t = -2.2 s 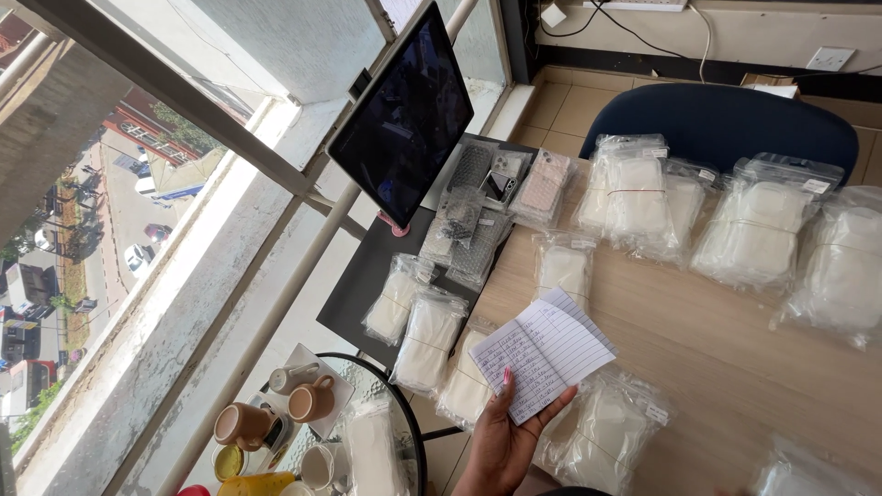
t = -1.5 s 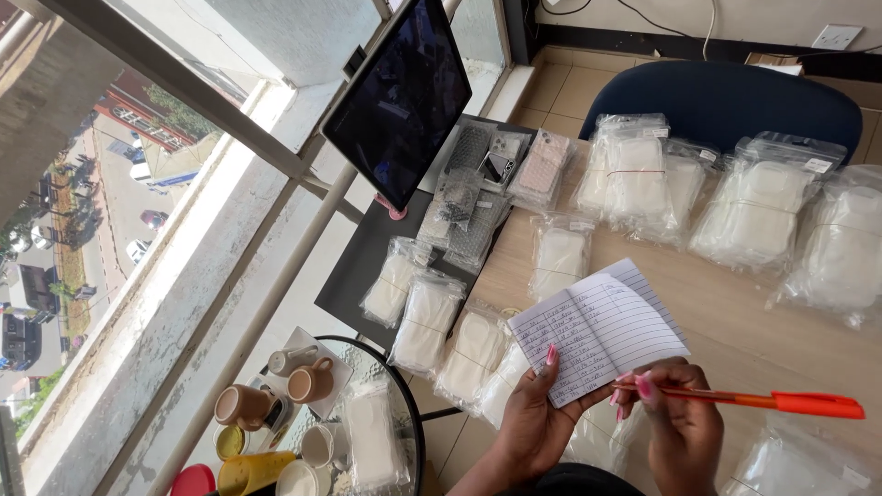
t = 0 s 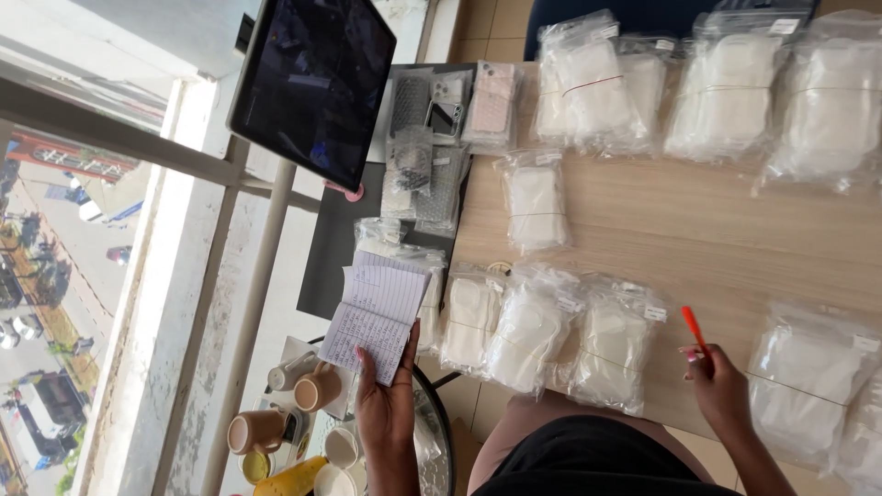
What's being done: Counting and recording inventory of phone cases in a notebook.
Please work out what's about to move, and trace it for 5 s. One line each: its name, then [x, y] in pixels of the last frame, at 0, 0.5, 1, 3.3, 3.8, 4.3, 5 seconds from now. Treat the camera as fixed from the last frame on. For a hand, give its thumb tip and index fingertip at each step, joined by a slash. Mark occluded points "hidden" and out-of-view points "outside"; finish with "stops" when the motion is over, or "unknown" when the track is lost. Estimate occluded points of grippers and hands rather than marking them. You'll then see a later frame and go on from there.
small lined notebook: [373, 317] [357, 312] [335, 304] hidden hidden [683, 354] [600, 415]
orange pen: [696, 335] [656, 356] [642, 341] hidden hidden hidden [598, 411]
bundle of bagged clear phone cases: [426, 441] [426, 441] [426, 441] [393, 397] [361, 416] [453, 319] [516, 282]
left hand: [357, 349]/[350, 323] [333, 344]/[338, 319] [314, 333]/[320, 313] [422, 421]/[387, 434] [389, 419]/[358, 426] [440, 353]/[452, 308] [486, 330]/[496, 293]
right hand: [696, 357]/[684, 353] [651, 347]/[647, 337] [621, 333]/[608, 346] unknown

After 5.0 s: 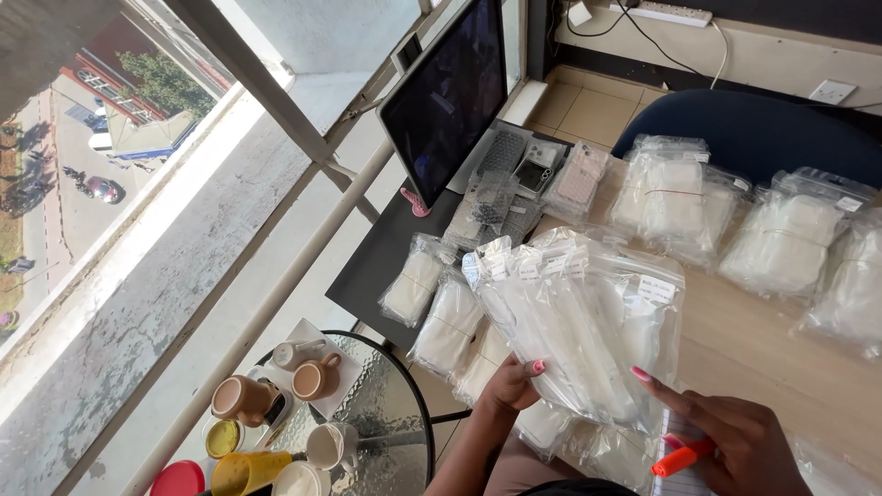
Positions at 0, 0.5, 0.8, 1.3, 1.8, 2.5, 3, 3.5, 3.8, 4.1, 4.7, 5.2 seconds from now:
small lined notebook: [685, 462] outside outside outside [845, 416] [726, 342] [722, 315] [678, 315] [658, 313] [642, 309] stops
orange pen: [684, 457] outside outside outside outside [839, 393] outside [851, 442] [837, 452] [808, 443] [805, 435] [819, 439]
bundle of bagged clear phone cases: [586, 331] [632, 320] [709, 350] [715, 353] [755, 333] stops
left hand: [545, 365]/[558, 336] [616, 347]/[616, 323] [724, 357]/[707, 342] [730, 379]/[666, 332] [794, 409]/[823, 398] [708, 378]/[729, 341] [683, 337]/[731, 298] [592, 344]/[685, 307] [584, 358]/[658, 327] [573, 355]/[647, 321] [566, 354]/[638, 314] [562, 352]/[652, 317]
right hand: [678, 429]/[647, 379] outside outside outside [830, 439]/outside [719, 388]/[753, 408] [881, 397]/[852, 415] [702, 371]/[724, 386] [668, 369]/[710, 395] [654, 362]/[698, 388] [652, 362]/[695, 384] [662, 360]/[706, 388]

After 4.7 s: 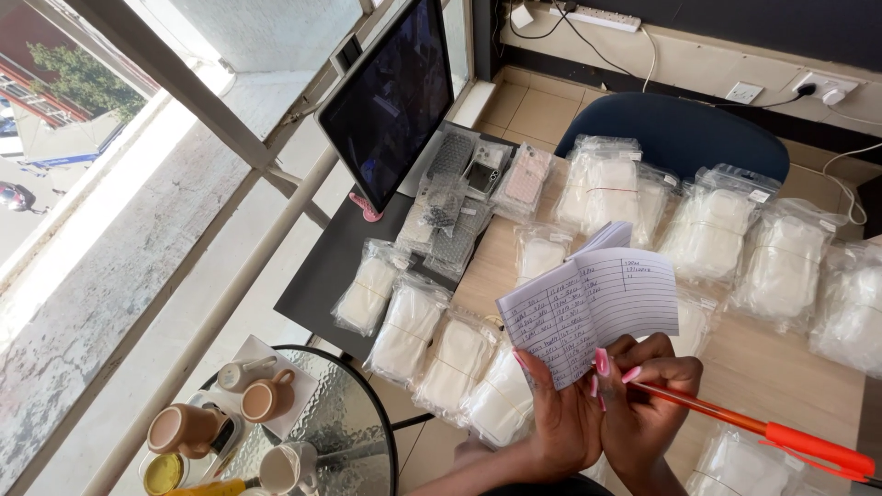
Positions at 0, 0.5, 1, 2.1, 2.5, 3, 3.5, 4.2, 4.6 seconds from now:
small lined notebook: [588, 307] [590, 310] [591, 314] [578, 315] [594, 311] [605, 336] [582, 375] [597, 416] [599, 414]
orange pen: [737, 420] [748, 423] [746, 430] [726, 377] [784, 351] [740, 393] [693, 406] [701, 341] [698, 364]
left hand: [521, 358]/[587, 313] [517, 357]/[599, 315] [520, 361]/[582, 313] [512, 345]/[572, 299] [515, 338]/[562, 283] [544, 355]/[606, 312] [567, 368]/[586, 342] [602, 401]/[622, 366] [604, 399]/[622, 370]
right hand: [601, 360]/[640, 379] [609, 358]/[650, 383] [609, 361]/[648, 383] [610, 348]/[644, 364] [751, 360]/[733, 364] [664, 328]/[667, 314] [628, 344]/[632, 324] [610, 361]/[629, 361] [610, 367]/[624, 363]

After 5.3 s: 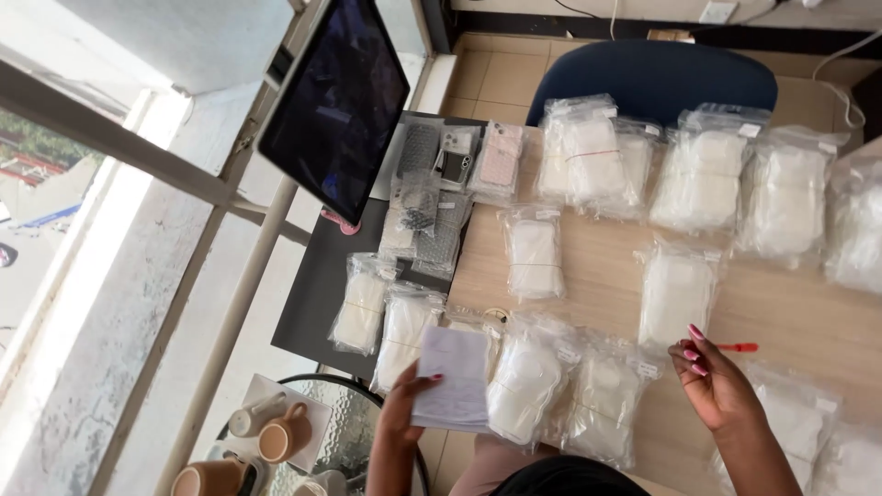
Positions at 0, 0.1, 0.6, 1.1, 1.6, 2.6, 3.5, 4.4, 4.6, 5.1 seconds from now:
small lined notebook: [452, 379] [427, 373] [514, 357] [595, 385] [565, 402] [532, 398] [613, 410] [704, 471] [699, 470] [691, 473]
orange pen: [726, 347] [730, 365] [844, 471] outside outside outside [739, 317] outside [880, 427] [871, 446]
bundle of bagged clear phone cases: [854, 462] [854, 462] [854, 462] [854, 462] [854, 462] outside [674, 287] stops
left hand: [440, 382]/[444, 357] [418, 377]/[421, 355] [503, 354]/[513, 326] [587, 384]/[593, 348] [558, 398]/[559, 369] [530, 394]/[522, 367] [603, 407]/[602, 378] [716, 462]/[727, 426] [714, 462]/[723, 425] [708, 467]/[716, 431]
right hand: [694, 337]/[698, 337] [700, 353]/[703, 351] [801, 441]/[800, 442] outside outside outside [718, 315]/[751, 288] [729, 423]/[751, 415] [727, 425]/[748, 418] [717, 433]/[738, 429]

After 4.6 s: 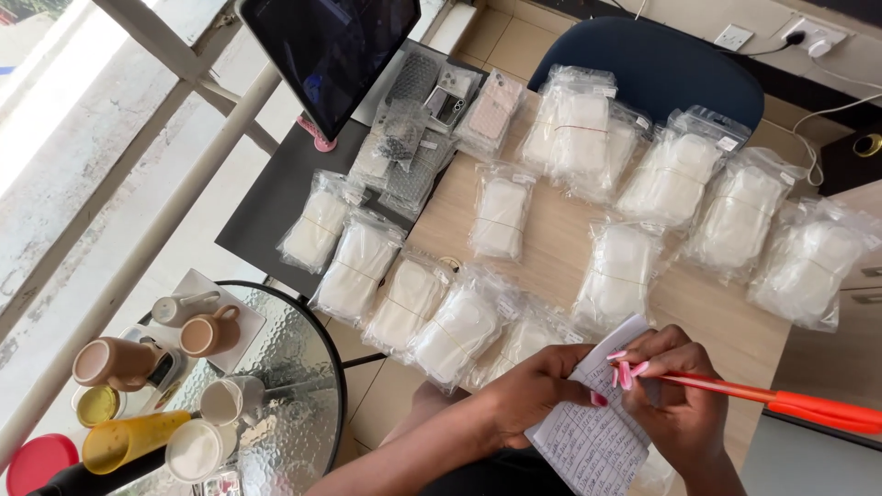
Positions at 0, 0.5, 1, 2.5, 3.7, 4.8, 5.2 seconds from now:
small lined notebook: [593, 411] [584, 412] [590, 407] [592, 415] [557, 406] [683, 435] [683, 435]
orange pen: [755, 395] [743, 408] [757, 387] [745, 383] [610, 444] [616, 425] [499, 335]
thick bundle of bagged clear phone cases: [462, 328] [462, 328] [462, 328] [462, 328] [462, 328] [458, 321] [441, 323]
left hand: [607, 406]/[625, 377] [601, 408]/[617, 380] [606, 400]/[626, 368] [605, 401]/[614, 379] [535, 387]/[537, 374] [457, 331]/[432, 305] [420, 327]/[424, 316]
right hand: [628, 379]/[649, 375] [618, 383]/[637, 381] [627, 367]/[647, 364] [618, 388]/[634, 380] [569, 404]/[571, 390] [602, 401]/[589, 374] [492, 335]/[494, 327]

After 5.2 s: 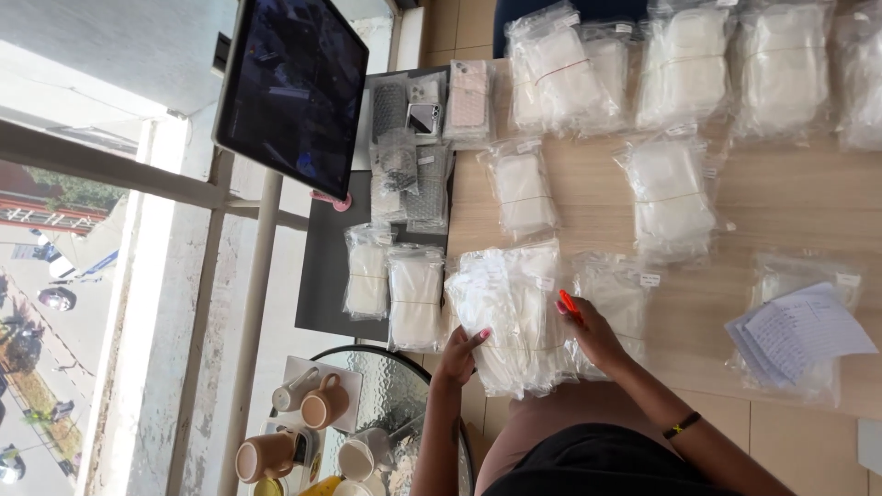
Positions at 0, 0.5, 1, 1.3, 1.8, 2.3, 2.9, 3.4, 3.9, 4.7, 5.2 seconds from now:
orange pen: [571, 306] [647, 264] [668, 220] [669, 205] [652, 324] [599, 330] [592, 344] [595, 374] [689, 311] [607, 329] [556, 355]
thick bundle of bagged clear phone cases: [510, 317] [537, 284] [556, 281] [559, 281] [540, 287] [531, 292] [532, 296] [544, 291] [551, 288] [546, 279] [546, 287]
left hand: [492, 328]/[492, 316] [537, 361]/[538, 290] [523, 341]/[536, 300] [529, 354]/[534, 306] [525, 342]/[533, 295] [522, 342]/[531, 307] [512, 355]/[516, 331] [520, 353]/[528, 332] [532, 350]/[539, 300] [528, 355]/[535, 306] [527, 367]/[537, 317]
right hand: [562, 309]/[563, 299] [596, 296]/[618, 253] [666, 256]/[639, 262] [672, 251]/[656, 234] [609, 312]/[603, 281] [573, 325]/[577, 307] [550, 348]/[551, 291] [550, 371]/[537, 290] [611, 307]/[597, 297] [571, 316]/[617, 259] [519, 364]/[621, 261]

